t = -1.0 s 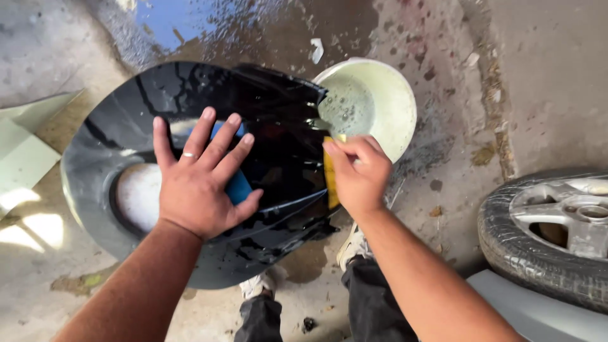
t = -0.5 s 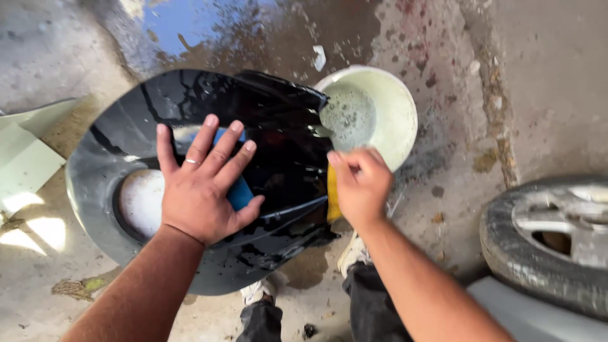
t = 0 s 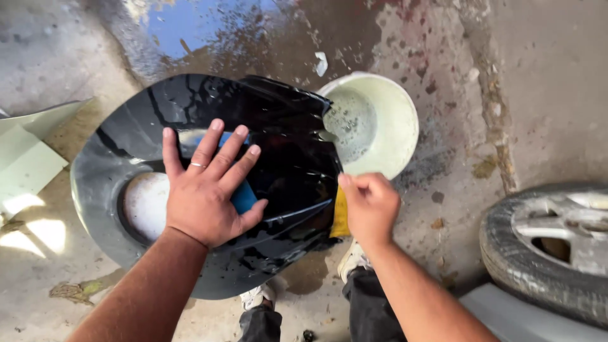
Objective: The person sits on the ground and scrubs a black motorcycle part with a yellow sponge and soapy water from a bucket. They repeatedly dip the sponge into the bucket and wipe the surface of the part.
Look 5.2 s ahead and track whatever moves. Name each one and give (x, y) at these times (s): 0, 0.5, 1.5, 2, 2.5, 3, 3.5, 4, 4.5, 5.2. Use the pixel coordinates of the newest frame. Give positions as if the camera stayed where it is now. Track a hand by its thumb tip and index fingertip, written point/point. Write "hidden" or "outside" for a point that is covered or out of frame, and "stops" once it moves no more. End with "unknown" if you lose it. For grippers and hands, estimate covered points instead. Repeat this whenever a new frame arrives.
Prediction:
yellow and black sanding sponge sheet: (339, 211) (341, 207) (338, 196) (337, 213) (367, 171) (364, 179) (363, 193) (337, 123) (337, 145) (337, 186)
left hand: (263, 204)/(258, 149) (264, 202)/(259, 147) (261, 202)/(256, 147) (261, 204)/(257, 149) (269, 201)/(262, 147) (274, 199)/(264, 148) (274, 198)/(264, 148) (273, 200)/(261, 150) (265, 204)/(260, 151) (262, 205)/(259, 152)
right hand: (342, 174)/(351, 186) (341, 173)/(349, 185) (339, 165)/(343, 171) (342, 178)/(350, 189) (388, 146)/(391, 145) (342, 171)/(350, 175) (357, 193)/(367, 172) (351, 122)/(355, 114) (334, 143)/(337, 142) (341, 185)/(350, 182)

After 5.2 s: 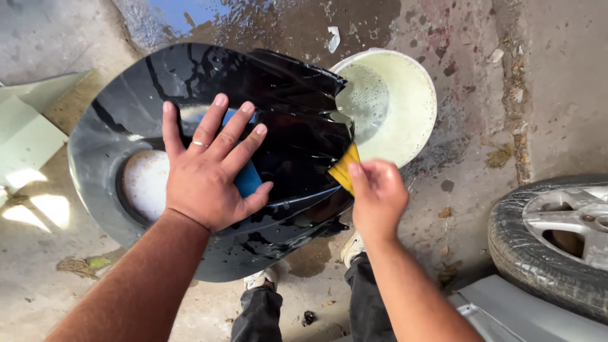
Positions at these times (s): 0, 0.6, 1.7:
right hand: (350, 167)/(359, 164) (349, 161)/(366, 140) (349, 154)/(355, 162)

